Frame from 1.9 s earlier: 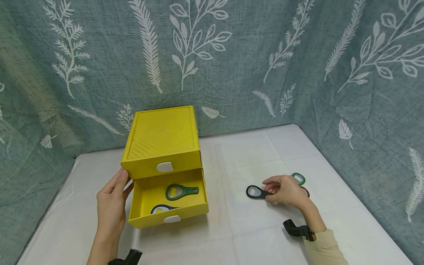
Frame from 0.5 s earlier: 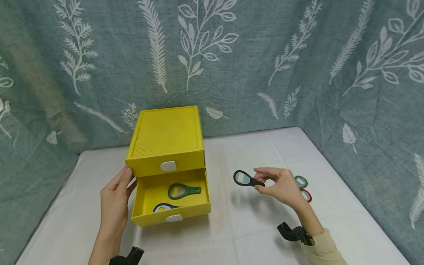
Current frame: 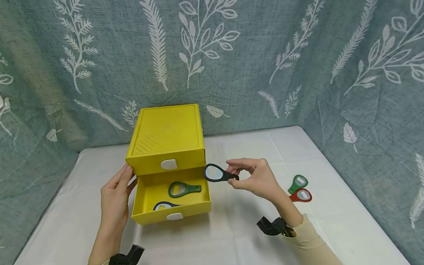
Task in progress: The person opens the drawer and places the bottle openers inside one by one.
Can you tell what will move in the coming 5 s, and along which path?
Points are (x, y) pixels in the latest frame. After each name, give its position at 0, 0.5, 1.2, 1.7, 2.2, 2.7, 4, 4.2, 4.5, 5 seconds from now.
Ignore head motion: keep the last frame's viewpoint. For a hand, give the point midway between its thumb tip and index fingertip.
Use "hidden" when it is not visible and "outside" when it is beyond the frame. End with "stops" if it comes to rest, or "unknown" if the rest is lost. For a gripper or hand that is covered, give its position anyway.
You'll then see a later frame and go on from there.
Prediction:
black bottle opener: (219, 174) (196, 177) (177, 182) stops
right hand: (219, 172) (198, 174) (193, 184) (204, 202) (198, 219) (181, 221) (171, 212) stops

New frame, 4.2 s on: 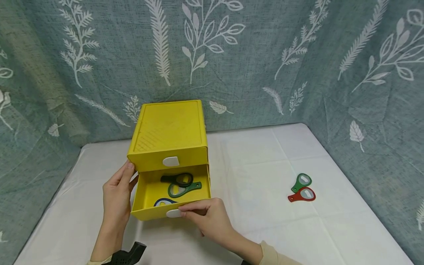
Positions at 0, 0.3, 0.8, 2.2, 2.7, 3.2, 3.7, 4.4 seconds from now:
yellow middle drawer with white tab: (172, 194) (171, 194) (171, 193) (172, 185) (172, 183) (173, 182) (173, 179) (174, 175)
right hand: (173, 209) (174, 209) (173, 207) (173, 190) (173, 186) (173, 183) (175, 180) (181, 188)

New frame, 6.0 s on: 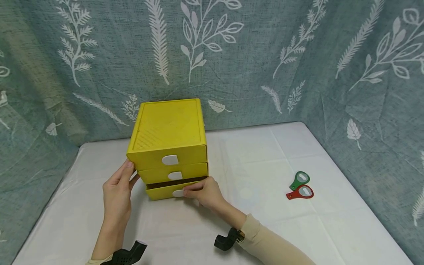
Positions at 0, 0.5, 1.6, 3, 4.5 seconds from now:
yellow bottom drawer with white tab: (176, 190) (176, 191) (175, 201) stops
right hand: (176, 191) (176, 194) (176, 212) (294, 180) (291, 190)

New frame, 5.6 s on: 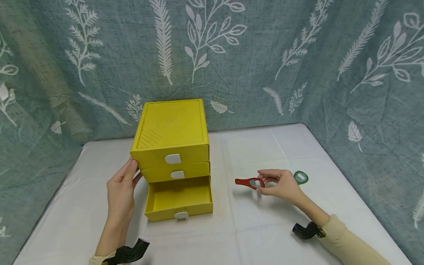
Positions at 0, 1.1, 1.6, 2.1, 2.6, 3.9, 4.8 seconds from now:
red bottle opener: (251, 183) (190, 187) (187, 203) stops
right hand: (248, 180) (194, 182) (212, 178) (247, 171) (288, 166) (288, 175) (287, 176)

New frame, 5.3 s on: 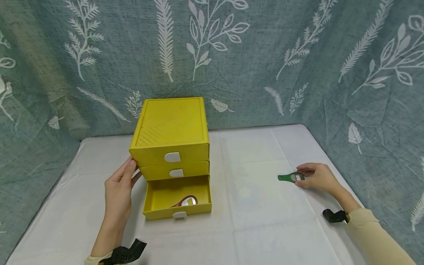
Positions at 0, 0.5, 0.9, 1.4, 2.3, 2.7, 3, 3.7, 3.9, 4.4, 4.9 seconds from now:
green bottle opener: (291, 177) (288, 174) (273, 171) (251, 172) (210, 185) (192, 191) (188, 198) stops
right hand: (285, 175) (282, 171) (267, 169) (247, 170) (208, 183) (198, 180) (199, 184) (188, 204) (183, 208) (177, 210) (175, 210)

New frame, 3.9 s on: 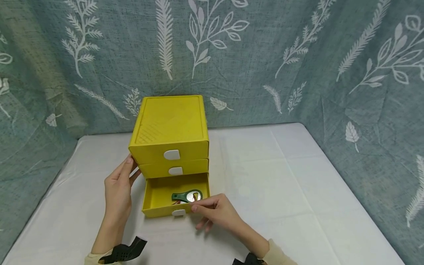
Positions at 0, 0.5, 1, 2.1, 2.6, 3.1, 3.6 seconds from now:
yellow bottom drawer with white tab: (176, 197) (176, 196) (176, 195) (177, 187) (176, 185) stops
right hand: (183, 206) (177, 207) (175, 208) (176, 189) (176, 185) (176, 181) (181, 183)

